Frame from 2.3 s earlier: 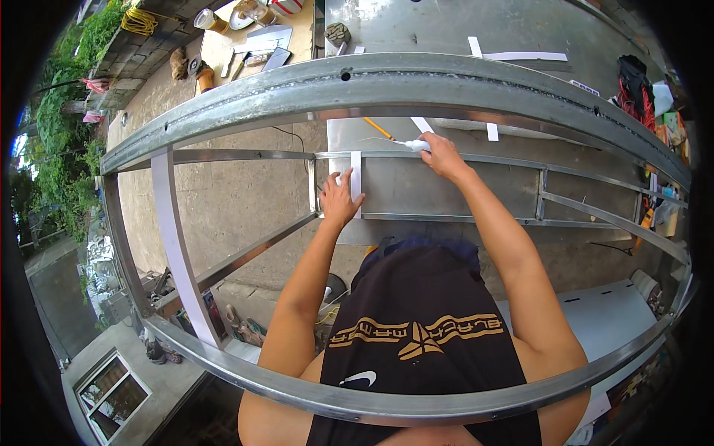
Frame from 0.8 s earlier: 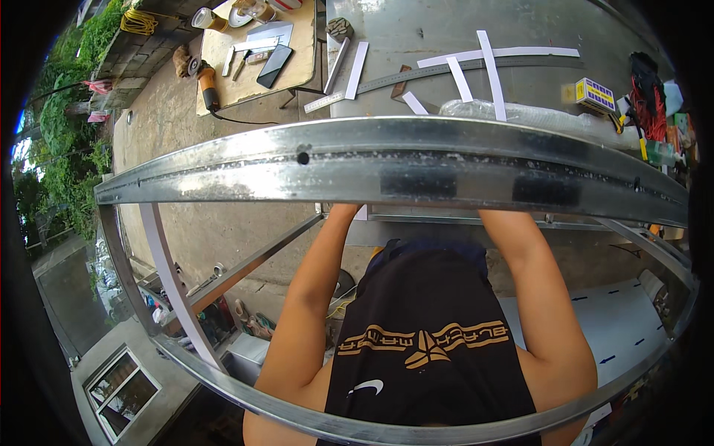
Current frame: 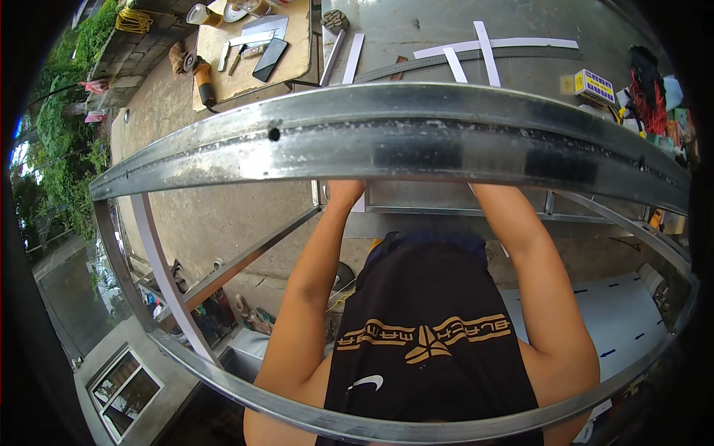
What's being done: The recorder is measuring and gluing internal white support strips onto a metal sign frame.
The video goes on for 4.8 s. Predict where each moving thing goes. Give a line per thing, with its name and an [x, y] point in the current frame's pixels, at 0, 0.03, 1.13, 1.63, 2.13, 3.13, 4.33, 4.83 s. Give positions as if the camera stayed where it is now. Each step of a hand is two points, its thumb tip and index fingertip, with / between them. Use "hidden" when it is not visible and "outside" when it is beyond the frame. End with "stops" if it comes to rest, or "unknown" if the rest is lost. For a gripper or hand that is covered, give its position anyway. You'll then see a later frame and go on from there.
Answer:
small white glue bottle: hidden hidden [418, 161] [414, 169] [414, 172] [431, 174] [437, 181] [441, 182]
right hand: [420, 132]/[422, 132] [420, 132]/[423, 133] [423, 168]/[422, 157] [419, 175]/[419, 166] [418, 178]/[418, 170] [431, 179]/[434, 168] [436, 186]/[440, 173] [440, 187]/[444, 175]

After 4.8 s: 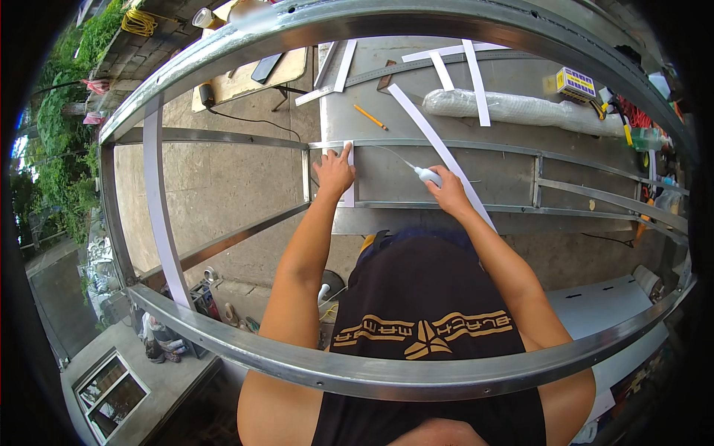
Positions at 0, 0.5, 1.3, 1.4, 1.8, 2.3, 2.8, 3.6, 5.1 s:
long white strip: [446, 154] [446, 154] [446, 154] [446, 154] [446, 154] [448, 159] [454, 158] [519, 212] [513, 199]
pair of short white strips: [338, 65] [338, 65] [338, 65] [338, 65] [338, 65] [338, 65] [338, 65] [328, 73] [327, 85]
left hand: [350, 169]/[347, 144] [352, 165]/[332, 152] [349, 172]/[334, 161] [348, 181]/[336, 169] [353, 222]/[344, 209] [339, 232]/[330, 221] [341, 242]/[335, 231] [335, 82]/[309, 76] [340, 91]/[332, 87]
right hand: [427, 182]/[431, 171] [430, 183]/[433, 173] [430, 182]/[433, 171] [428, 180]/[430, 167] [416, 176]/[416, 162] [451, 170]/[455, 153] [465, 187]/[470, 176] [515, 266]/[524, 258] [516, 254]/[525, 246]

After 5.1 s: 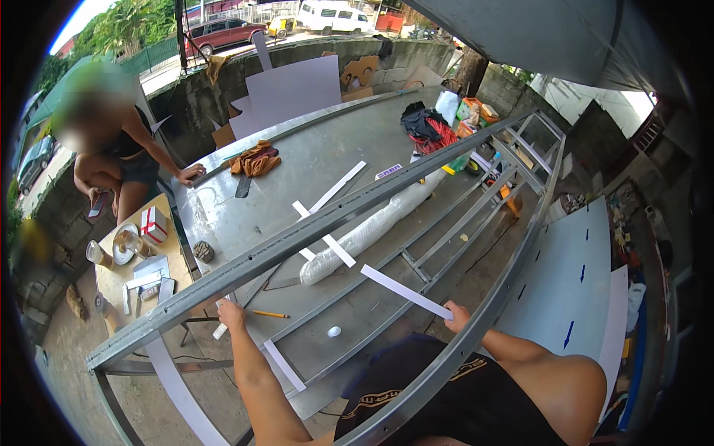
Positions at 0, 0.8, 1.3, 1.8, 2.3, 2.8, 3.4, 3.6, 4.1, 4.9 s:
long white strip: [408, 293] [417, 322] [443, 309] [491, 270] [496, 218] [463, 173] [441, 187] [442, 190] [461, 178] [472, 149]
pair of short white strips: [228, 301] [309, 371] [371, 354] [430, 317] [431, 282] [440, 271] [504, 223] [522, 208] [523, 208] [448, 265]
left hand: [235, 304]/[228, 303] [327, 378]/[317, 372] [381, 376]/[373, 367] [437, 340]/[425, 331] [440, 298]/[428, 293] [441, 270]/[427, 267] [486, 182]/[469, 177] [512, 158]/[497, 154] [514, 156]/[506, 152] [448, 265]/[435, 260]
right hand: [445, 320]/[445, 310] [443, 359]/[448, 351] [460, 345]/[463, 340] [501, 293]/[502, 291] [500, 232]/[499, 230] [478, 201]/[477, 196] [466, 207]/[466, 204] [469, 209]/[468, 207] [486, 196]/[480, 185] [485, 193]/[482, 188]

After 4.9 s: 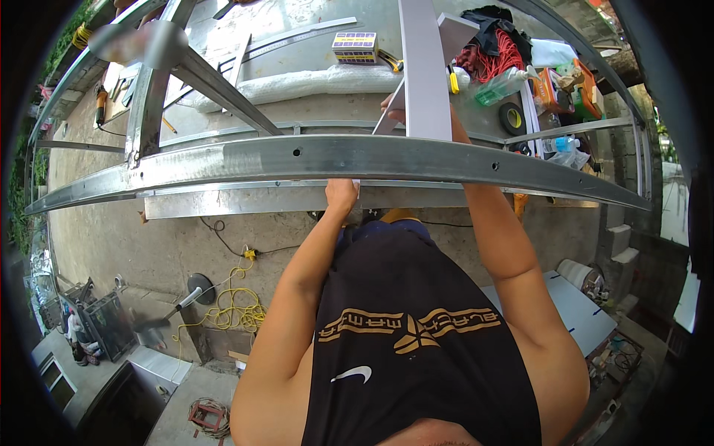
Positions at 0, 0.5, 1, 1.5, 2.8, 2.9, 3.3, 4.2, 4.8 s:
long white strip: [450, 45] [437, 57] [422, 68] [432, 72] [446, 57] [445, 58] [454, 49] [454, 48] [459, 44]
pair of short white strips: [356, 184] [354, 146] [387, 189] [372, 182] [351, 177] [352, 178] [355, 177] [353, 181] [352, 186]
left hand: [358, 184]/[348, 166] [356, 169]/[348, 158] [386, 49]/[402, 31] [364, 87]/[369, 75] [354, 155]/[347, 145] [355, 154]/[347, 144] [360, 151]/[350, 140] [357, 159]/[350, 147] [360, 159]/[353, 149]

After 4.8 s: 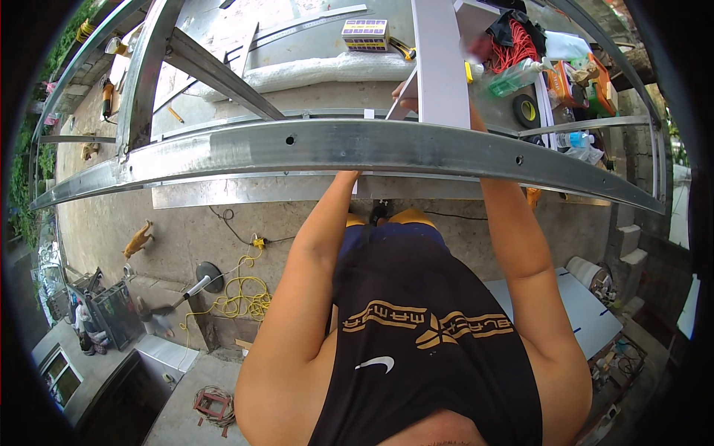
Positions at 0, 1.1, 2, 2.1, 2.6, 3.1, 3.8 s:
small white glue bottle: hidden hidden hidden hidden [280, 199] [309, 205] [309, 205]
long white strip: [473, 28] [449, 154] [446, 128] [431, 126] [452, 153] [433, 139] [411, 181]
pair of short white strips: [361, 176] [358, 158] stops
left hand: [370, 148]/[362, 138] [296, 181]/[284, 180] [184, 143]/[189, 138] [183, 148]/[186, 143] [249, 180]/[254, 171] [326, 225]/[328, 224] [353, 300]/[353, 296]
right hand: [408, 103]/[404, 88] [447, 140]/[449, 133] [451, 144]/[453, 132] [446, 149]/[449, 135] [452, 159]/[456, 134] [449, 151]/[448, 128] [361, 251]/[354, 245]

